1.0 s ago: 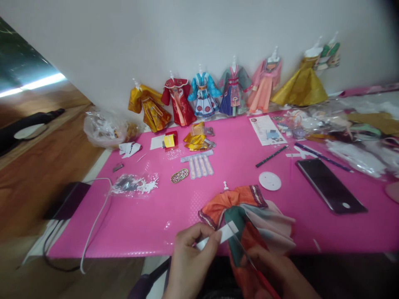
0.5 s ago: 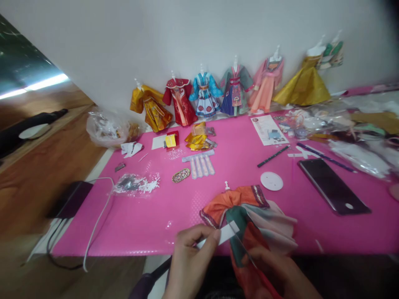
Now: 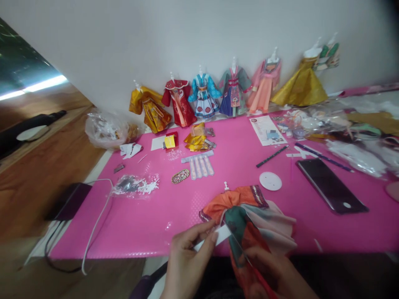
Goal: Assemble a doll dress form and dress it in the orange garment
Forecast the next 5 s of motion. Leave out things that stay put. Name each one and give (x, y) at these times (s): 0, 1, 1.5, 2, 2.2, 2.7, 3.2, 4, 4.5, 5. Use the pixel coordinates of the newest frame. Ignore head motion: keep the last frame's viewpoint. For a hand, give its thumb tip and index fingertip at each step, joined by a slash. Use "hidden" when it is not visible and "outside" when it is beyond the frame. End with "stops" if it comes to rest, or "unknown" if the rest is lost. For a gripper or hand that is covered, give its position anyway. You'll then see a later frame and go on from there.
red-handled scissors: (251, 266) hidden hidden (281, 232) (319, 216) (317, 211) (311, 207) stops
white tape roll: (199, 246) (167, 213) stops
small white tape piece: hidden hidden (235, 242) (235, 230) (226, 220) (226, 224) (231, 229) (244, 249) (244, 253) (231, 222)
left hand: (215, 232)/(218, 226) (188, 213)/(186, 210) (226, 233)/(227, 246) (227, 226)/(229, 235) (220, 221)/(222, 228) (220, 225)/(220, 235) (224, 230)/(225, 238) (236, 249)/(242, 256) (239, 252)/(243, 260) (227, 230)/(232, 226)

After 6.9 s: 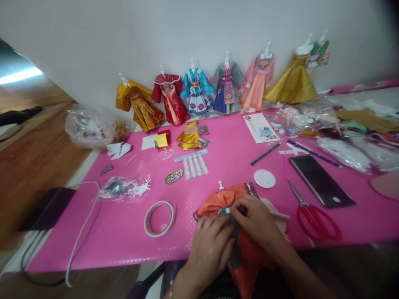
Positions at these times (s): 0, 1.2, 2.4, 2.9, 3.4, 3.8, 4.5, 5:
left hand: (231, 237)/(236, 229) (231, 234)/(235, 223) (235, 240)/(234, 223) (233, 238)/(234, 224) (229, 241)/(231, 222) (219, 234)/(222, 231) (225, 219)/(226, 210) (203, 212)/(200, 205)

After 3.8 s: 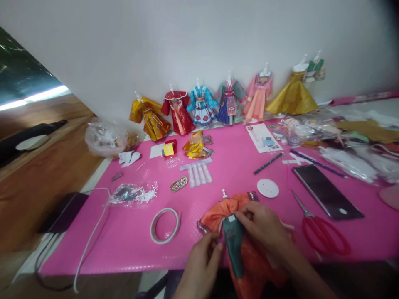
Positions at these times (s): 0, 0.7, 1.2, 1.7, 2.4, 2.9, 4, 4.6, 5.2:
left hand: (223, 242)/(226, 239) (229, 227)/(230, 218) (208, 219)/(204, 212) (209, 213)/(205, 217) (226, 221)/(223, 219) (234, 219)/(228, 215) (221, 192)/(215, 193) (221, 192)/(216, 190) (222, 194)/(217, 189)
right hand: (237, 211)/(244, 221) (236, 214)/(239, 221) (235, 214)/(239, 222) (235, 214)/(240, 221) (235, 214)/(239, 221) (237, 214)/(242, 222) (238, 210)/(241, 218) (239, 210)/(242, 219) (231, 191)/(224, 185)

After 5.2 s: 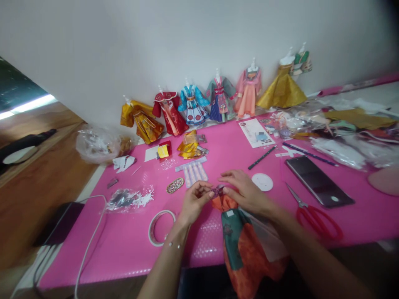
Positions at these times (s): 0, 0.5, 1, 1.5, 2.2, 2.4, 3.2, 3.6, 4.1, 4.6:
small white tape piece: (230, 213) (230, 213) (230, 213) (230, 213) hidden hidden hidden hidden (227, 220) (226, 220)
left hand: (216, 193)/(212, 188) (215, 189)/(212, 189) (218, 215)/(221, 221) (228, 215)/(225, 221) (232, 213)/(222, 219) (233, 215)/(224, 220) (236, 223)/(228, 224) (233, 221)/(225, 223) (232, 219)/(223, 222) (234, 221)/(226, 221)
right hand: (225, 188)/(218, 183) (222, 189)/(218, 187) (237, 209)/(241, 217) (235, 209)/(240, 218) (232, 210)/(234, 220) (231, 213)/(233, 222) stops

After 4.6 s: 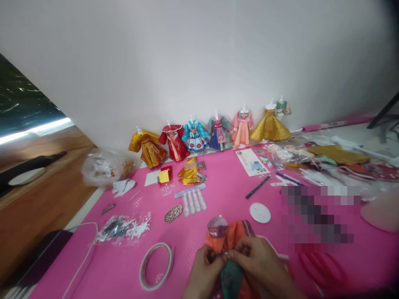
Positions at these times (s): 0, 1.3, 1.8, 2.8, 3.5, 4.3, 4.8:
small white tape piece: (227, 255) (227, 255) (230, 258) (230, 260) (230, 263) stops
orange and green doll dress on form: (235, 263) (236, 264) (238, 270) (239, 274) stops
left hand: (235, 256)/(226, 257) (239, 258)/(228, 257) (234, 259)/(230, 259) (234, 262)/(228, 265) (237, 265)/(231, 265) (235, 265)/(233, 263) (237, 267)/(231, 267)
right hand: (231, 251)/(236, 261) (231, 251)/(237, 261) (232, 252)/(239, 262) (233, 256)/(239, 265) (231, 258)/(240, 267) stops

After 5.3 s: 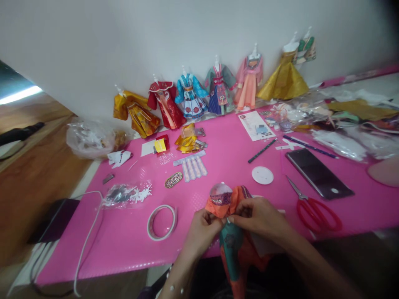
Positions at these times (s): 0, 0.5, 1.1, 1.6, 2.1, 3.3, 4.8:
small white tape piece: (229, 220) (228, 220) (225, 213) (224, 213) (225, 213) hidden hidden
left hand: (231, 222)/(228, 224) (234, 220)/(228, 221) (218, 216)/(216, 215) (221, 217)/(225, 214) (222, 216)/(223, 219) (224, 217)/(225, 221) (226, 216)/(225, 219)
right hand: (231, 216)/(241, 224) (230, 215)/(236, 222) (230, 212)/(234, 219) (230, 213)/(231, 219) (229, 211)/(231, 218) (230, 214)/(232, 219) (232, 216)/(230, 222)

